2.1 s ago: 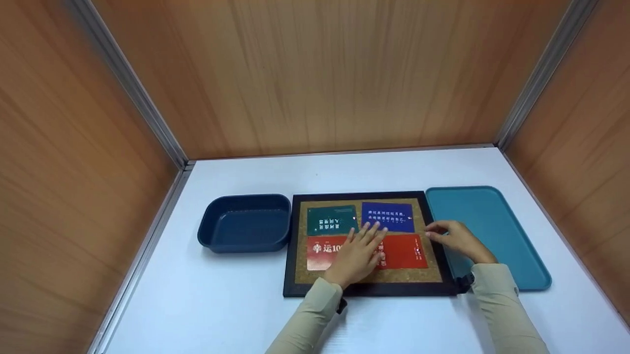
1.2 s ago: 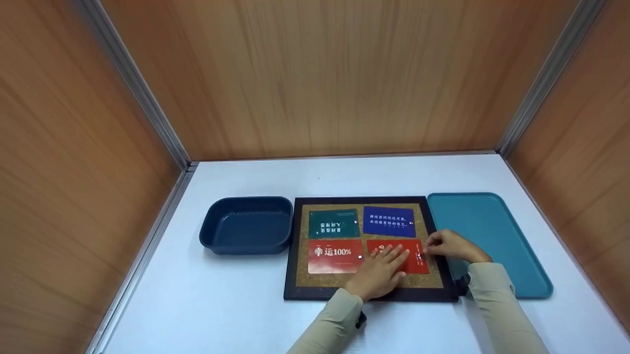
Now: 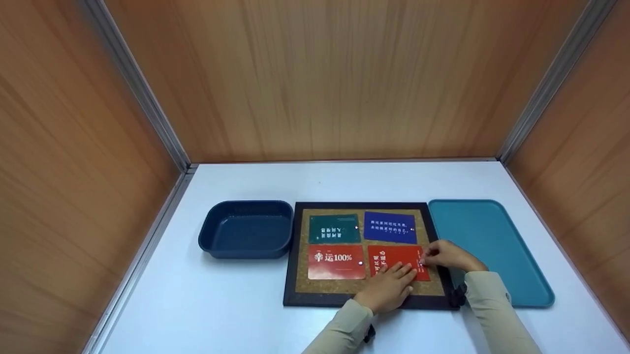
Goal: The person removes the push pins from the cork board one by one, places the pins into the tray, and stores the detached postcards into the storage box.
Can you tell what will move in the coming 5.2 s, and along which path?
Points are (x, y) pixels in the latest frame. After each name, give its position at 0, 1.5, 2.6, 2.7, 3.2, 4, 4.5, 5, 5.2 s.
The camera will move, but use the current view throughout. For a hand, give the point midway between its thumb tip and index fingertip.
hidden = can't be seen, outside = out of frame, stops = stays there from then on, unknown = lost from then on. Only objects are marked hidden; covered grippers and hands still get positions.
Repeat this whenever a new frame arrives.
small push pin: (423, 261) (422, 261) (422, 261) (422, 262) (421, 261) (423, 252) (434, 247) (447, 240) (451, 241)
right hand: (418, 262) (418, 263) (418, 263) (418, 263) (417, 262) (420, 252) (431, 245) (443, 241) (447, 240)

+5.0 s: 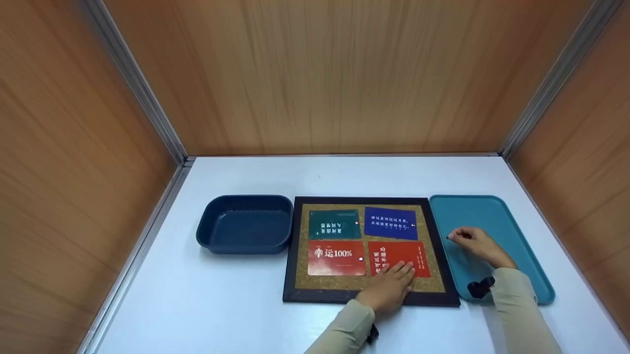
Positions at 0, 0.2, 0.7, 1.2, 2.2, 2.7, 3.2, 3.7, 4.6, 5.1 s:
small push pin: (448, 237) (452, 238) (464, 238) (471, 239) (477, 242) stops
right hand: (445, 238) (448, 237) (461, 237) (469, 238) (473, 243) (475, 244) (475, 244) (477, 244) (483, 241) (478, 239)

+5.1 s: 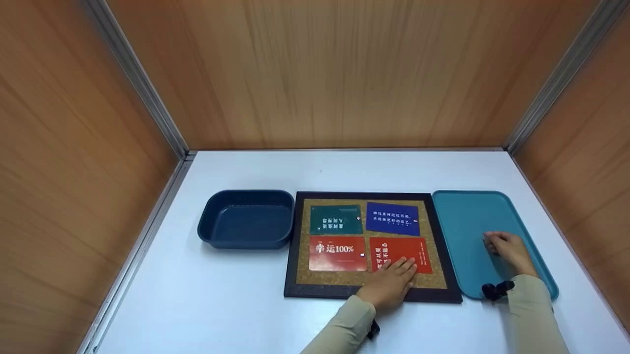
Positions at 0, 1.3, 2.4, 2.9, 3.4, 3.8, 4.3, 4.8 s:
right hand: (481, 235) (444, 229) (429, 234) (428, 234) (427, 234) (427, 235) (424, 236) (420, 245)

